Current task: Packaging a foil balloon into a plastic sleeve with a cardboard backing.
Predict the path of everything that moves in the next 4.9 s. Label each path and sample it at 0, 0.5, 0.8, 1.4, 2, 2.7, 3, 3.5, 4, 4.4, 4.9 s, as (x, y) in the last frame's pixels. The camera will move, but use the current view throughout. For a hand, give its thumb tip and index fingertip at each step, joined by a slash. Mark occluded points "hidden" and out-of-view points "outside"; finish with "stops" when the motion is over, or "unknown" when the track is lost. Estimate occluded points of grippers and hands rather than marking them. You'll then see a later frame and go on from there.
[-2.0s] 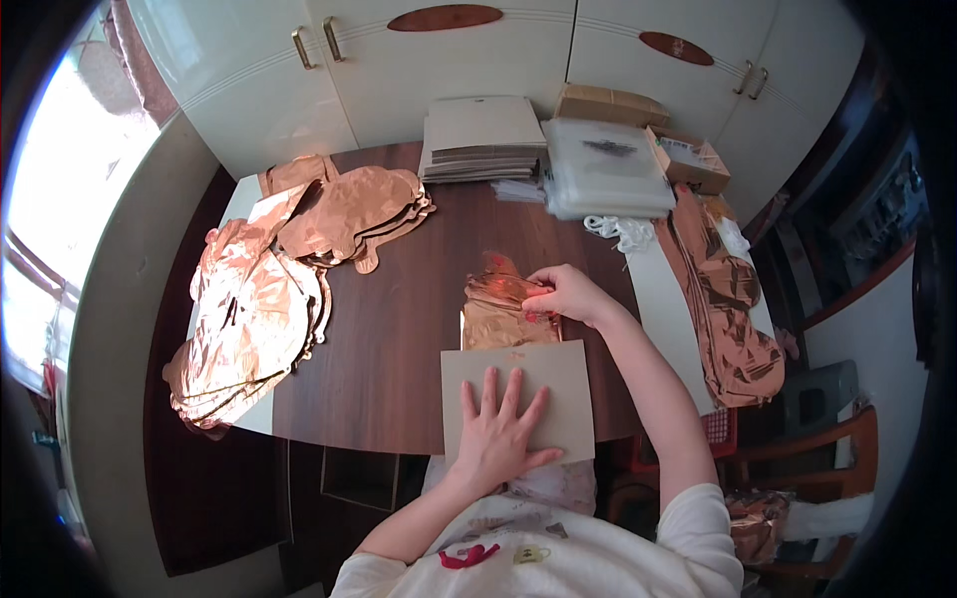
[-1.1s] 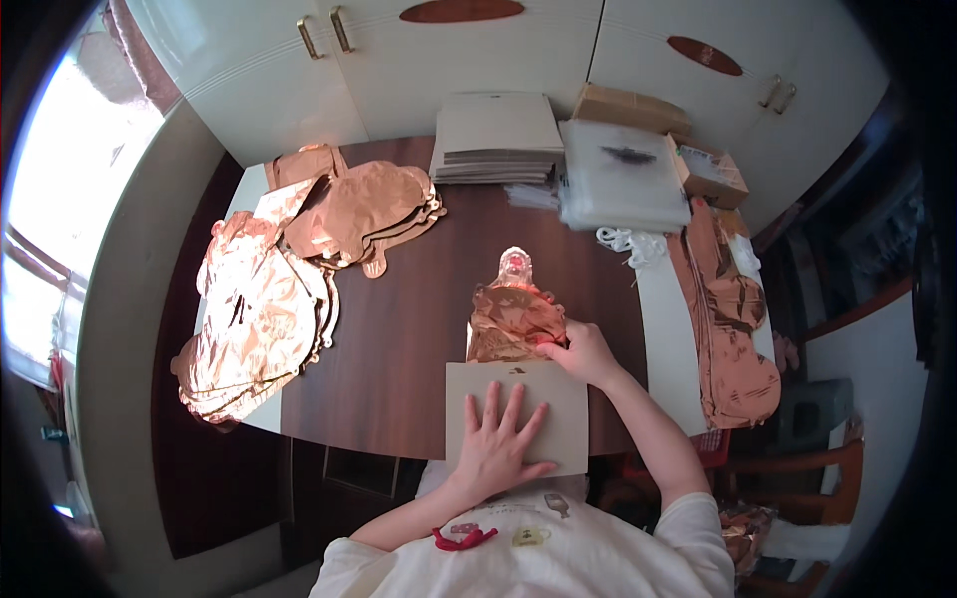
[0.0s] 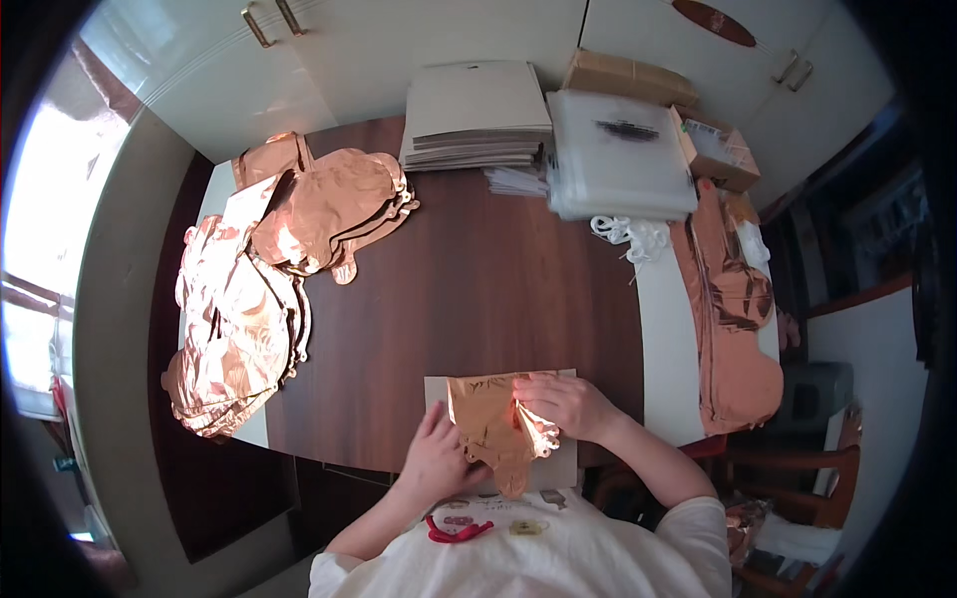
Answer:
rose-gold foil balloon: (501, 422) (503, 427) (503, 427) (508, 432) (507, 421) (508, 419) (506, 425) (507, 415) (503, 411) (501, 415) (515, 395)
left hand: (488, 462)/(486, 426) (457, 416)/(482, 391) (453, 419)/(476, 393) (519, 440)/(517, 378) (510, 439)/(498, 377) (498, 413)/(501, 358) (503, 414)/(521, 369) (503, 405)/(522, 365) stops
right hand: (532, 410)/(522, 399) (530, 416)/(524, 407) (532, 419)/(526, 411) (532, 430)/(527, 418) (520, 418)/(530, 379) (514, 444)/(546, 367) (504, 467)/(527, 394) (502, 439)/(513, 406) (511, 421)/(516, 415) (511, 416)/(513, 413) (490, 433)/(498, 416)

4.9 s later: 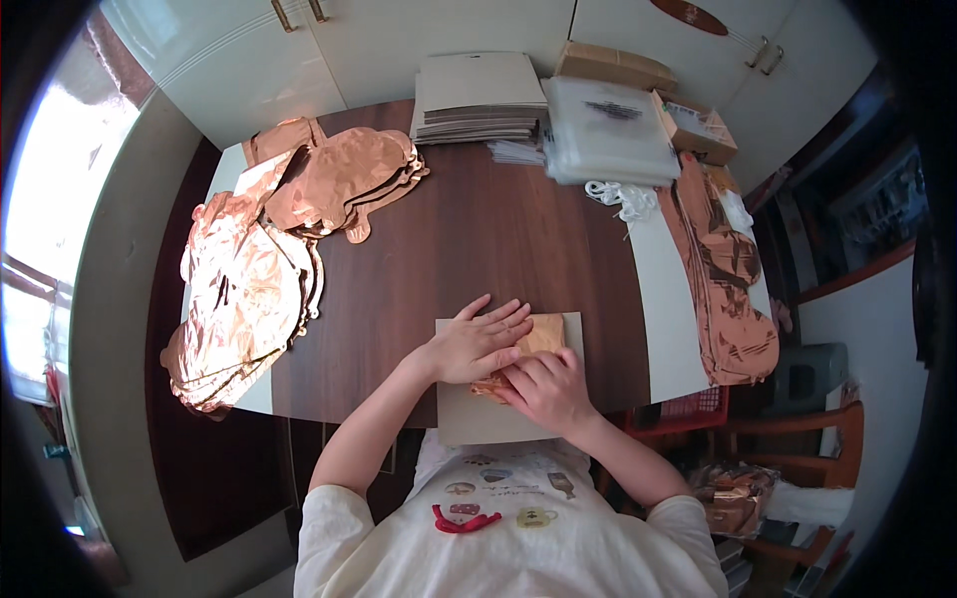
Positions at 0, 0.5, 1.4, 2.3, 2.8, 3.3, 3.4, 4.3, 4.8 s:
rose-gold foil balloon: (523, 347) (528, 345) (511, 338) (499, 358) (505, 371) (504, 373) (505, 374) (504, 389) (493, 394)
cardboard backing card: (510, 380) (510, 380) (495, 366) (475, 384) (483, 388) (483, 388) (483, 389) (358, 361) (358, 361)
left hand: (515, 354)/(528, 319) (515, 355)/(527, 318) (498, 371)/(523, 351) (527, 446)/(515, 381) (518, 453)/(520, 391) (494, 457)/(509, 407) (477, 448)/(502, 415) (472, 427)/(503, 400) (482, 434)/(502, 412)
right hand: (500, 388)/(508, 368) (518, 383)/(513, 375) (519, 377)/(520, 343) (525, 407)/(544, 347) (559, 378)/(489, 332) (569, 379)/(477, 318) (569, 379)/(477, 318) (563, 407)/(497, 331) (543, 403)/(484, 329)

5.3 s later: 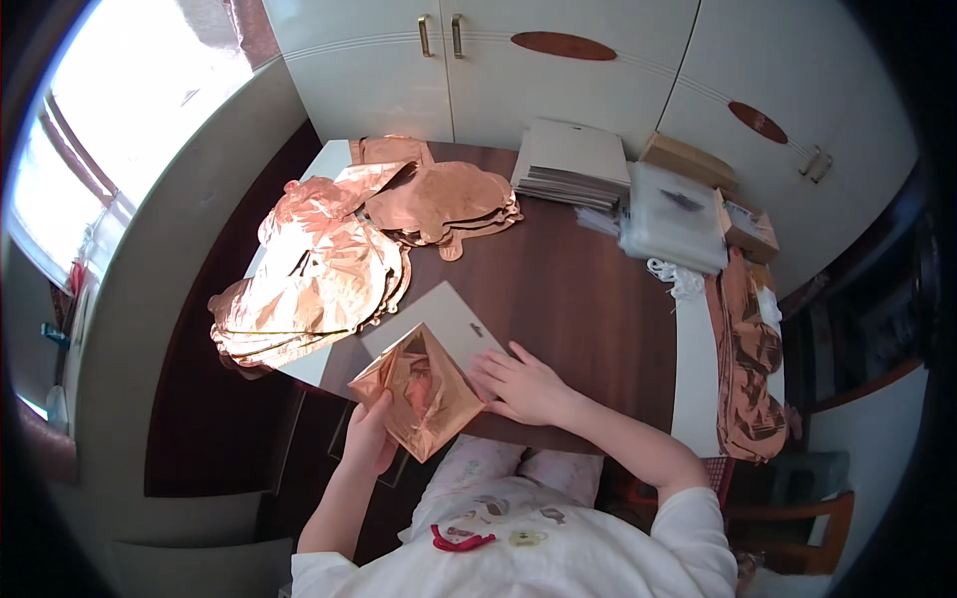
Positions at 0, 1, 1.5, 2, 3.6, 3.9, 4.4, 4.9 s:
rose-gold foil balloon: (419, 392) (518, 380) (518, 370) (529, 384) (468, 417) (477, 416) stops
cardboard backing card: (440, 336) (529, 378) (529, 379) (529, 379) (487, 411) stops
left hand: (386, 392)/(396, 378) (501, 354)/(505, 359) (533, 421)/(540, 375) (518, 426)/(524, 346) (445, 427)/(458, 431) (444, 428)/(431, 423) (451, 430)/(436, 390) (446, 453)/(445, 451)
right hand: (489, 405)/(475, 372) (545, 423)/(557, 345) (544, 428)/(557, 343) unknown

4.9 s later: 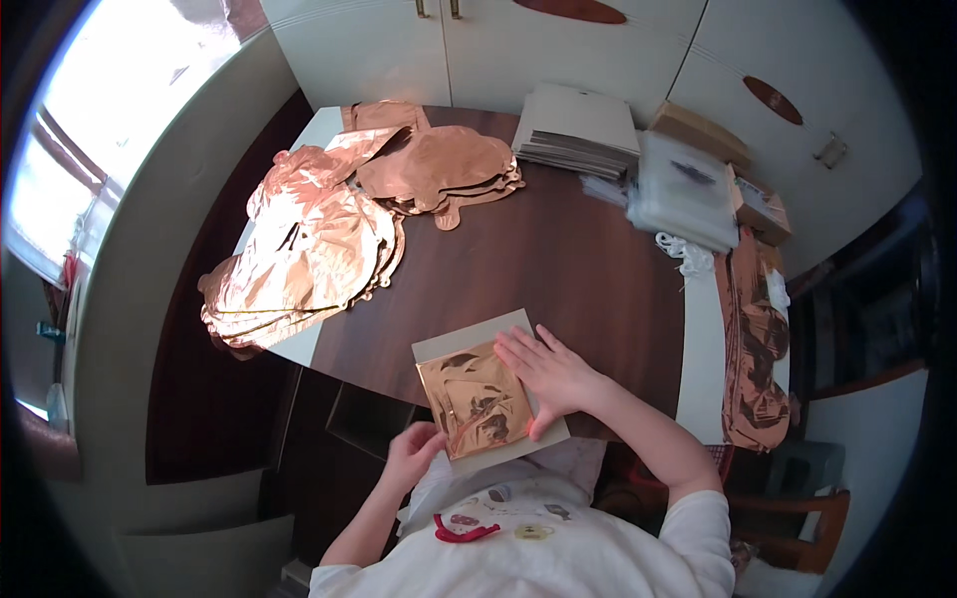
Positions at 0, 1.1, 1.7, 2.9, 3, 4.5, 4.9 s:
rose-gold foil balloon: (476, 398) (477, 410) (460, 405) (503, 397) (504, 398) (522, 404) (535, 401)
cardboard backing card: (489, 392) (487, 402) (472, 398) (510, 390) (511, 390) (533, 391) (536, 391)
clear plastic sleeve: hidden (660, 191) (591, 295) (603, 325) (602, 327) (554, 369) (547, 373)
left hand: (444, 434)/(443, 432) (452, 432)/(463, 438) (438, 433)/(449, 425) (482, 425)/(491, 419) (485, 425)/(495, 420) (491, 438)/(494, 440) (502, 443)/(505, 445)
right hand: (536, 437)/(501, 346) (682, 189)/(684, 184) (568, 332)/(586, 304) (558, 360)/(566, 357) (555, 362)/(564, 359) (531, 414)/(529, 400) (532, 422)/(534, 413)

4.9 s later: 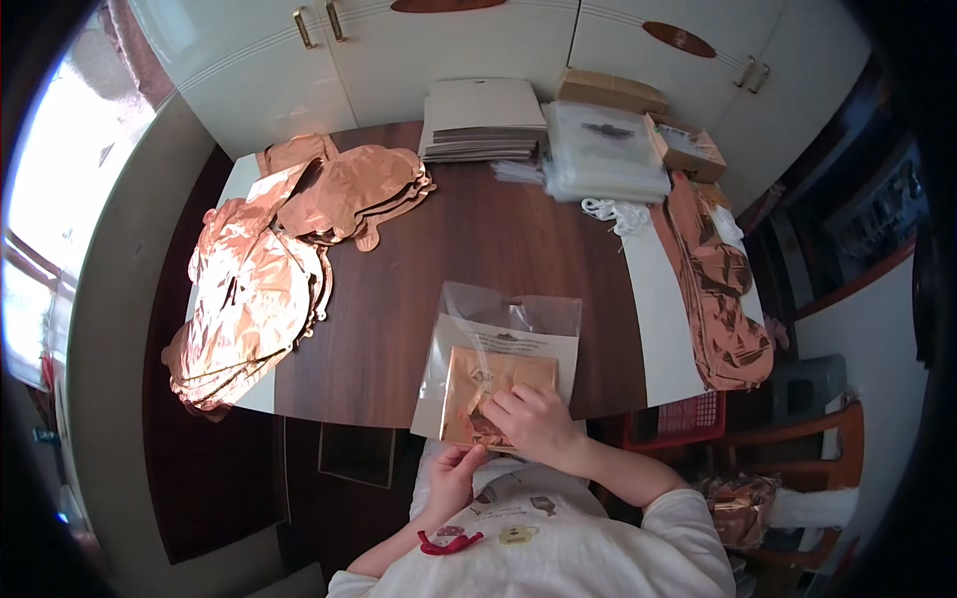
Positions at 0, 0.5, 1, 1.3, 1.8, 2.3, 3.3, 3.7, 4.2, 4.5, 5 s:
rose-gold foil balloon: (496, 396) (493, 393) (498, 391) (503, 386) (509, 371) (507, 370) (507, 362) (507, 355) (512, 343) (503, 350) (491, 372)
cardboard backing card: (495, 386) (493, 385) (497, 384) (500, 379) (503, 363) (503, 361) (503, 356) (503, 354) (507, 339) (510, 354) (503, 380)
clear plastic sleeve: (502, 366) (497, 366) (501, 369) (502, 365) (503, 359) (503, 361) (503, 356) (503, 354) (508, 348) (510, 365) (505, 386)
left hand: (477, 445)/(481, 445) (472, 444)/(481, 440) (473, 441)/(481, 440) (470, 444)/(488, 442) (467, 444)/(497, 429) (489, 464)/(500, 450) (458, 407)/(466, 382) (470, 395)/(481, 371) (449, 364)/(457, 342) (429, 364)/(427, 356) (418, 381)/(416, 373)
right hand: (497, 418)/(496, 409) (497, 416)/(494, 408) (508, 429)/(505, 420) (497, 440)/(495, 421) (506, 423)/(501, 409) (521, 422)/(524, 383) (524, 403)/(515, 388) (526, 406)/(510, 387) (553, 362)/(549, 346) (613, 241)/(611, 233) (623, 209)/(621, 206)

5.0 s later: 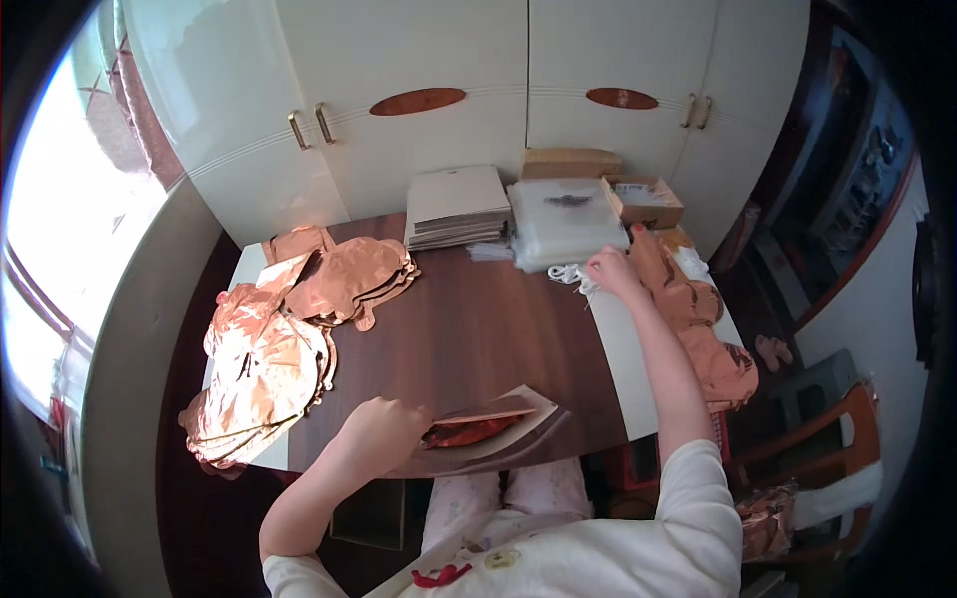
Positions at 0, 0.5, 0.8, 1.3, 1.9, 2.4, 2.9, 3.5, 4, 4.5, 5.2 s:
rose-gold foil balloon: (476, 423) (477, 419) (477, 414) (469, 421) (465, 427) (494, 415) (494, 415) (485, 413) (483, 413) (484, 408) (474, 406)
cardboard backing card: (486, 429) (489, 424) (492, 420) (481, 429) (498, 406) (499, 413) (490, 411) (478, 409) stops
clear plastic sleeve: (489, 434) (494, 428) (495, 422) (485, 435) (502, 411) (503, 418) (491, 414) (479, 411) stops
small white ribbon coil: (594, 266) (590, 241) (529, 344) (485, 406) (475, 431) hidden hidden hidden hidden hidden hidden
left hand: (413, 434)/(411, 428) (414, 425)/(409, 423) (424, 417)/(421, 419) (428, 421)/(425, 425) (436, 427)/(432, 429) (441, 439)/(440, 438) (449, 450)/(449, 442) (450, 461)/(448, 438) (456, 470)/(438, 439) (450, 471)/(433, 437) (454, 470)/(433, 432)
right hand: (591, 269)/(589, 267) (590, 237)/(583, 240) (543, 341)/(531, 331) (498, 413)/(489, 401) (501, 446)/(481, 434) (503, 494)/(495, 462) (491, 508)/(490, 447) (492, 523)/(479, 475) (527, 488)/(518, 463) (512, 477)/(504, 446) (504, 476)/(489, 446)

